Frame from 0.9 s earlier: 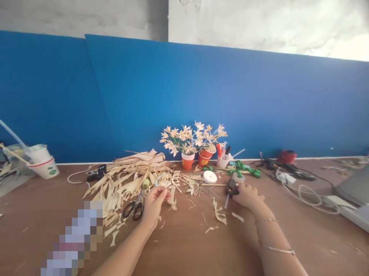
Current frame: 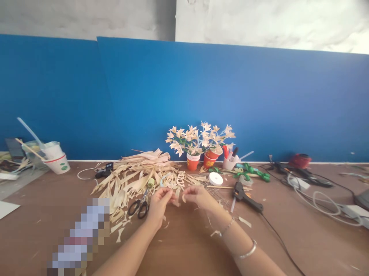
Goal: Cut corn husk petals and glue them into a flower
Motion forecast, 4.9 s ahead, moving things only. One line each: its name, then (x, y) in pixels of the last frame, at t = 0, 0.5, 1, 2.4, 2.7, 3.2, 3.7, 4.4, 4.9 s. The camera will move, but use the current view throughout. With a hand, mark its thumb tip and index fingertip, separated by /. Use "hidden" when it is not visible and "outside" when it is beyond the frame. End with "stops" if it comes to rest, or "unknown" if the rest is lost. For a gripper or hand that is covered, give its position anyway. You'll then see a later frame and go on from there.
left hand: (174, 190)/(172, 193) (178, 194)/(176, 198) (179, 196)/(177, 200) (180, 201)/(179, 202) (175, 201)/(176, 201) (177, 199)/(177, 205) (173, 197)/(173, 203) (172, 197)/(171, 202) (176, 198)/(175, 204)
right hand: (184, 198)/(183, 196) (181, 194)/(181, 195) (183, 194)/(182, 195) (182, 194)/(187, 201) (179, 195)/(185, 201) (180, 196)/(184, 201) (179, 198)/(176, 200) (185, 192)/(184, 191) (180, 197)/(182, 201)

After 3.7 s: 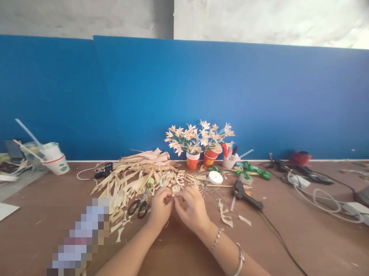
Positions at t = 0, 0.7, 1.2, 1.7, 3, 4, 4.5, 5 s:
black-handled scissors: (140, 204) (140, 204) (140, 204) (140, 204) (140, 204) (145, 202) (147, 201) (172, 191)
small corn husk flower: (175, 192) (175, 195) (176, 196) (177, 197) (174, 195) (150, 179) (144, 178) (153, 181)
left hand: (173, 197)/(173, 202) (172, 196)/(170, 202) (175, 197)/(174, 203) (181, 200)/(176, 205) (175, 198)/(172, 201) (153, 181)/(151, 180) (147, 179)/(145, 176) (156, 184)/(154, 182)
right hand: (178, 198)/(176, 199) (184, 191)/(183, 190) (179, 196)/(182, 200) (181, 199)/(183, 201) (209, 173)/(209, 182) (146, 201)/(146, 201) (152, 205)/(155, 199) (175, 200)/(172, 193)

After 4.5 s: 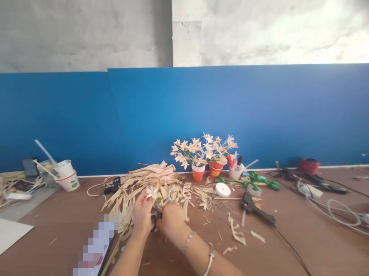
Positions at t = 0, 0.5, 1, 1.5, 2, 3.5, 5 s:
black-handled scissors: (156, 217) (181, 207) (185, 211) (181, 223) (202, 220) (207, 227) (185, 236)
small corn husk flower: (152, 193) (161, 196) (165, 199) (170, 203) (172, 205) (177, 215) (182, 203)
left hand: (156, 194)/(154, 191) (164, 199)/(162, 196) (166, 199)/(165, 198) (171, 201)/(169, 206) (175, 208)/(170, 209) (178, 221)/(175, 222) (179, 207)/(179, 210)
right hand: (161, 221)/(163, 215) (184, 216)/(180, 208) (187, 226)/(185, 222) (185, 232)/(174, 224) (206, 233)/(198, 226) (214, 237)/(204, 236) (192, 246)/(185, 235)

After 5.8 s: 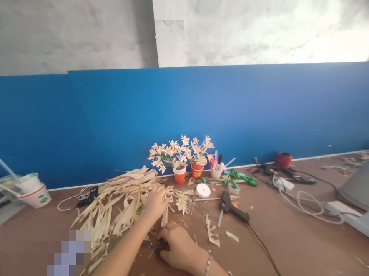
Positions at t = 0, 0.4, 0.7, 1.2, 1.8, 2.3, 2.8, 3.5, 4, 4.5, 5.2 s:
black-handled scissors: (158, 245) (154, 245) (157, 244) (157, 244) (178, 246) (173, 210) (173, 212) (169, 220) (165, 223) stops
wide corn husk piece: hidden hidden hidden hidden hidden hidden hidden (140, 204) (142, 215) (139, 213) (136, 210)
left hand: (167, 197)/(170, 197) (142, 204)/(143, 202) (133, 206)/(137, 198) (135, 206)/(140, 204) (158, 223)/(167, 221) (151, 217)/(156, 216) (126, 205)/(130, 196) (149, 206)/(144, 204) (151, 207)/(151, 208) unknown
right hand: (163, 255)/(158, 242) (164, 254)/(158, 247) (165, 252)/(158, 247) (167, 252)/(159, 247) (183, 254)/(172, 247) (171, 216)/(171, 208) (169, 221)/(167, 210) (163, 230)/(166, 226) (159, 230)/(163, 228) (158, 231)/(163, 227) (160, 235)/(164, 232)

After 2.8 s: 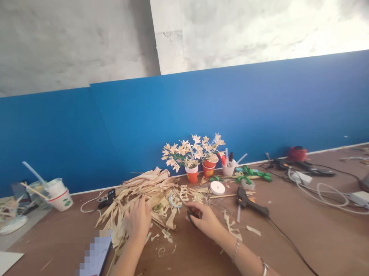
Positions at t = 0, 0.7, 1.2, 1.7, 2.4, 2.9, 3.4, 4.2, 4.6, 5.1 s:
black-handled scissors: (191, 209) (188, 215) (185, 219) (186, 219) (185, 221) (185, 222) (184, 222) (184, 224) stops
wide corn husk piece: hidden (158, 202) (161, 212) (158, 211) (155, 208) (156, 207) (154, 208) (158, 210) stops
left hand: (144, 204)/(146, 196) (167, 203)/(162, 202) (169, 204)/(169, 206) unknown
right hand: (188, 217)/(184, 208) (184, 225)/(185, 222) (180, 225)/(183, 224) (179, 225)/(183, 223) (181, 230)/(184, 228) (181, 230)/(185, 228) (180, 231)/(183, 230) (181, 232)/(184, 231) (182, 233)/(185, 231) (186, 233)/(188, 232)

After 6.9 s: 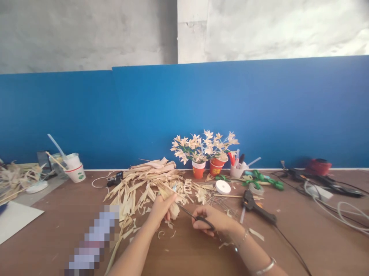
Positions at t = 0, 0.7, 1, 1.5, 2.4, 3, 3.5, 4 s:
wide corn husk piece: (169, 199) (170, 199) (168, 198) (168, 198) (167, 196) (164, 194) stops
left hand: (178, 194)/(175, 205) (178, 199)/(175, 206) (176, 194)/(173, 204) (176, 193)/(173, 205) (175, 192)/(173, 206) (171, 188)/(173, 199) (171, 188)/(171, 192) (171, 189)/(172, 192)
right hand: (193, 227)/(194, 225) (196, 230)/(196, 228) (195, 230)/(195, 227) (193, 232)/(193, 229) (195, 228)/(193, 227) (192, 224)/(191, 222) (189, 223)/(190, 221) (186, 221)/(189, 221)

